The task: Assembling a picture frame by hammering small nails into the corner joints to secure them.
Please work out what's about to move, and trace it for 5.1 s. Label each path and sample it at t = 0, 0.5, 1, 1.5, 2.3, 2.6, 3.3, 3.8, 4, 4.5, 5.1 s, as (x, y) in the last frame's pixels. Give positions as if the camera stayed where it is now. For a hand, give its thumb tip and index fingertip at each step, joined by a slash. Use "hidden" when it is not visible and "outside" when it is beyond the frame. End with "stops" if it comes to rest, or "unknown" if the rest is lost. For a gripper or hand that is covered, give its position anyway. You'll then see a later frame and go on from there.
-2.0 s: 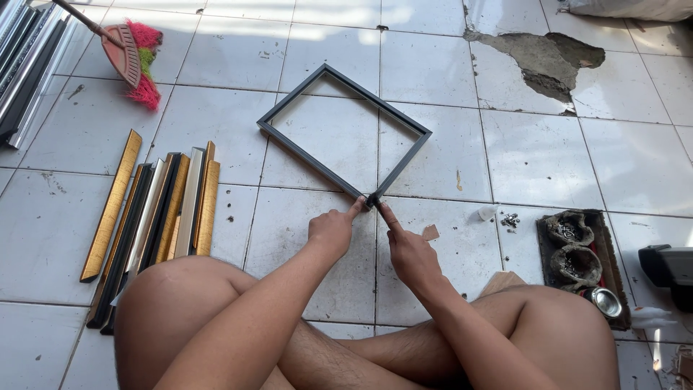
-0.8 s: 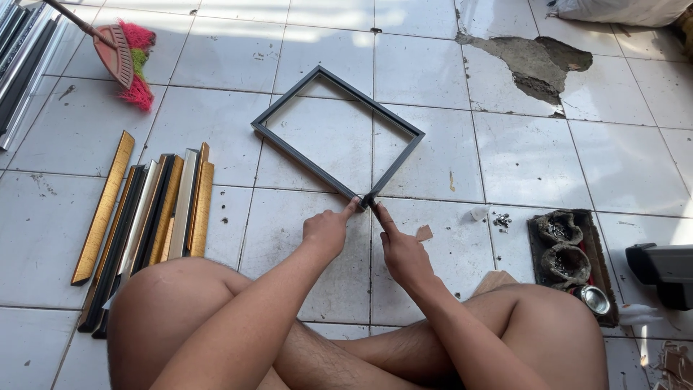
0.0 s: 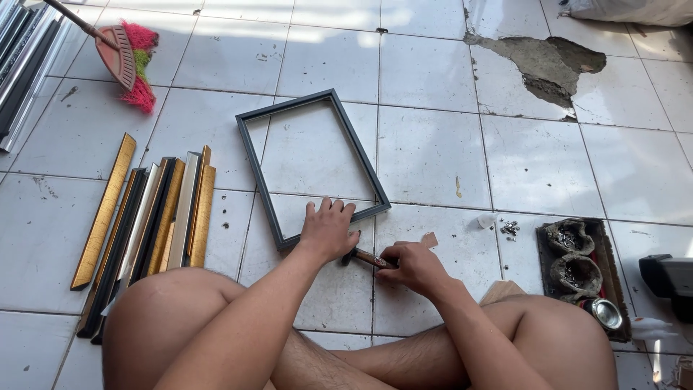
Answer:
dark grey picture frame: (312, 168) (344, 145) (359, 140) (365, 138) (360, 136) stops
small wooden-handled hammer: (383, 263) (385, 269) (393, 275) stops
small metal nail: hidden hidden hidden hidden (436, 233) (395, 205) (370, 205) stops
left hand: (353, 232)/(349, 208) (340, 219)/(355, 199) (362, 237)/(359, 206) (356, 238)/(359, 203) (356, 244)/(357, 203) (359, 242)/(358, 203) (358, 245)/(356, 200) stops
right hand: (380, 274)/(383, 263) (381, 279)/(375, 258) (521, 217)/(521, 216) (517, 268)/(522, 276) (444, 241)/(442, 234) (405, 213)/(399, 204) (377, 204)/(374, 176) (376, 204)/(374, 174) (377, 203)/(375, 176) (376, 203)/(376, 176) (385, 197)/(391, 173)

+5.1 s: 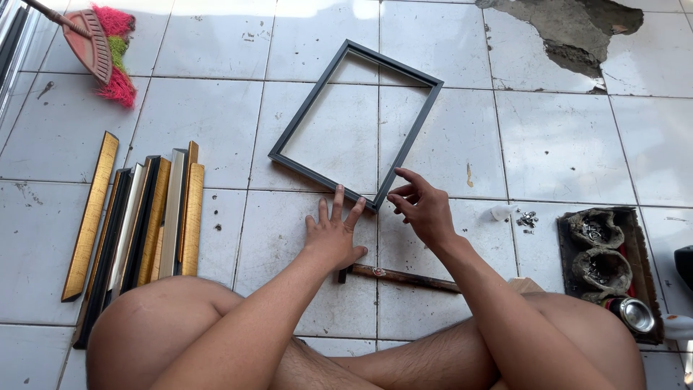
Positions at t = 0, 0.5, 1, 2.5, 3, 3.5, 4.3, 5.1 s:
small wooden-handled hammer: (401, 277) (394, 269) (413, 249) (408, 218) (414, 211) (409, 216) (403, 225) (402, 266)
left hand: (362, 249)/(360, 199) (365, 236)/(351, 194) (356, 223)/(339, 195) (352, 239)/(364, 203) (351, 238)/(363, 203) (351, 236)/(363, 203) (350, 236)/(363, 203) (354, 235)/(371, 204)
right hand: (391, 196)/(397, 169) (384, 283)/(384, 263) (416, 268)/(417, 263) (411, 237)/(400, 202) (412, 234)/(409, 195) (409, 237)/(404, 201) (407, 242)/(395, 208) (389, 271)/(398, 272)

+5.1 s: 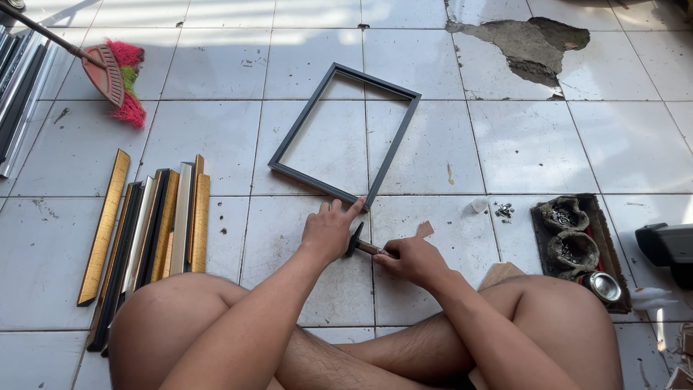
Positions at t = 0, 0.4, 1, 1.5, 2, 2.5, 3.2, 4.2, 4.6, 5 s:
small wooden-handled hammer: (390, 257) (392, 272) (392, 272) (392, 272) (392, 272) (392, 272) (392, 272) (392, 272) (392, 272) (381, 263)
small metal nail: hidden hidden hidden hidden (498, 178) (380, 167) (353, 198) stops
left hand: (345, 229)/(360, 200) (343, 230)/(360, 207) (343, 233)/(362, 213) (344, 234)/(361, 212) (345, 234)/(353, 203) (334, 233)/(344, 198) (331, 233)/(344, 198) (336, 235)/(343, 197) (336, 235)/(345, 199) (330, 231)/(334, 197)
right hand: (377, 256)/(386, 260) (428, 224)/(429, 225) (499, 219)/(492, 210) (491, 220)/(488, 216) (502, 180)/(508, 176) (380, 172)/(383, 168) (363, 202)/(352, 178) (362, 202)/(353, 177) (373, 219)/(370, 212) (370, 271)/(369, 255)

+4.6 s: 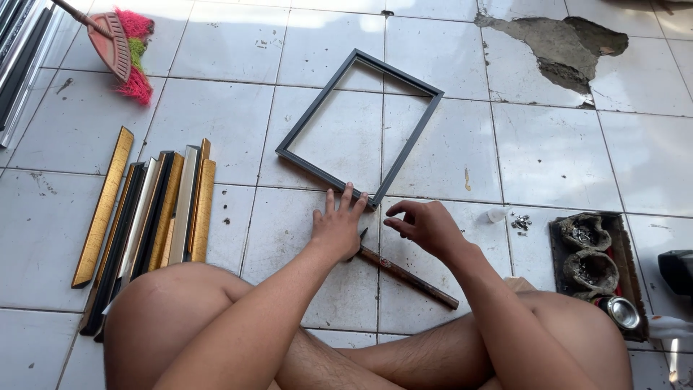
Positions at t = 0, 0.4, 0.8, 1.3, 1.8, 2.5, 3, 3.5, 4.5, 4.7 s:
small wooden-handled hammer: (406, 275) (395, 265) (414, 216) (406, 213) (400, 217) (397, 218) (395, 218) (398, 206) (399, 217) (404, 243)
left hand: (351, 233)/(363, 196) (345, 229)/(352, 193) (344, 226)/(346, 194) (351, 229)/(358, 195) (350, 226)/(361, 197) (346, 227)/(361, 198) (346, 227)/(361, 199) (344, 227)/(360, 199) (346, 224)/(360, 197) (351, 229)/(360, 193)
right hand: (393, 222)/(389, 213) (385, 275)/(384, 257) (412, 231)/(411, 202) (410, 230)/(403, 198) (404, 227)/(390, 199) (402, 227)/(388, 197) (400, 227)/(386, 200) (400, 218)/(393, 185) (399, 225)/(395, 199) (394, 233)/(406, 259)

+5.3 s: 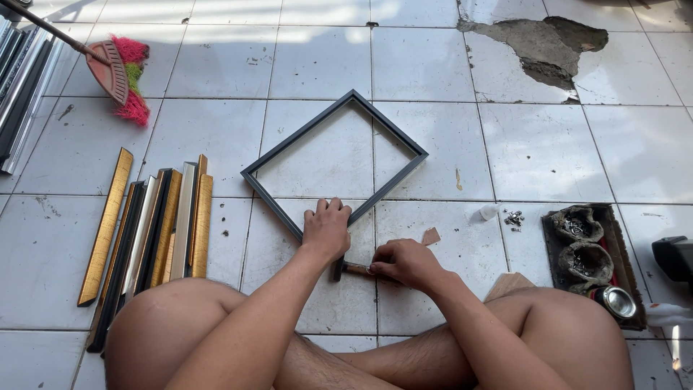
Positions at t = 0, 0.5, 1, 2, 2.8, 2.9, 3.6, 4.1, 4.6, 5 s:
dark grey picture frame: (335, 171) (357, 155) (339, 149) (337, 145) (334, 146) (335, 146) (337, 143) (335, 140) stops
small metal nail: hidden hidden hidden hidden hidden (523, 229) (391, 183) (371, 197) (369, 207) (369, 207)
left hand: (341, 230)/(346, 217) (363, 238)/(369, 206) (352, 234)/(354, 202) (353, 249)/(358, 209) (353, 249)/(353, 207) (354, 248)/(353, 207) (358, 248)/(360, 205) stops
right hand: (375, 268)/(376, 267) (398, 251)/(407, 255) (404, 234)/(403, 219) (523, 237)/(526, 232) (523, 234)/(527, 232) (530, 233)/(530, 231) (393, 191)/(393, 181) (380, 203)/(372, 193) (376, 206)/(368, 182) (376, 208)/(370, 182)

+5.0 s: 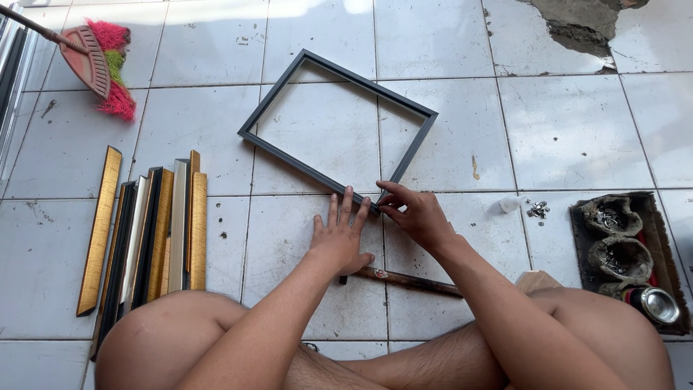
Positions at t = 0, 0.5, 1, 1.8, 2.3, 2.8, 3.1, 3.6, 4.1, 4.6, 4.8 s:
small wooden-handled hammer: (404, 280) (404, 280) (406, 241) (412, 219) (408, 209) (409, 212) (413, 205) (403, 224) (408, 213) (405, 222) (419, 224)
left hand: (369, 255)/(365, 198) (367, 253)/(365, 200) (362, 205)/(337, 179) (354, 237)/(362, 205) (357, 237)/(364, 208) (356, 235)/(363, 207) (356, 236)/(363, 208) (356, 235)/(363, 208) (357, 236)/(364, 208) (356, 235)/(362, 208) (358, 240)/(363, 208)
right hand: (385, 208)/(378, 180) (382, 245)/(390, 247) (396, 257)/(402, 248) (416, 235)/(399, 205) (409, 227)/(398, 192) (408, 229)/(399, 196) (411, 224)/(407, 188) (406, 238)/(391, 205) (409, 230)/(399, 194) (406, 238)/(394, 204) (416, 233)/(419, 225)

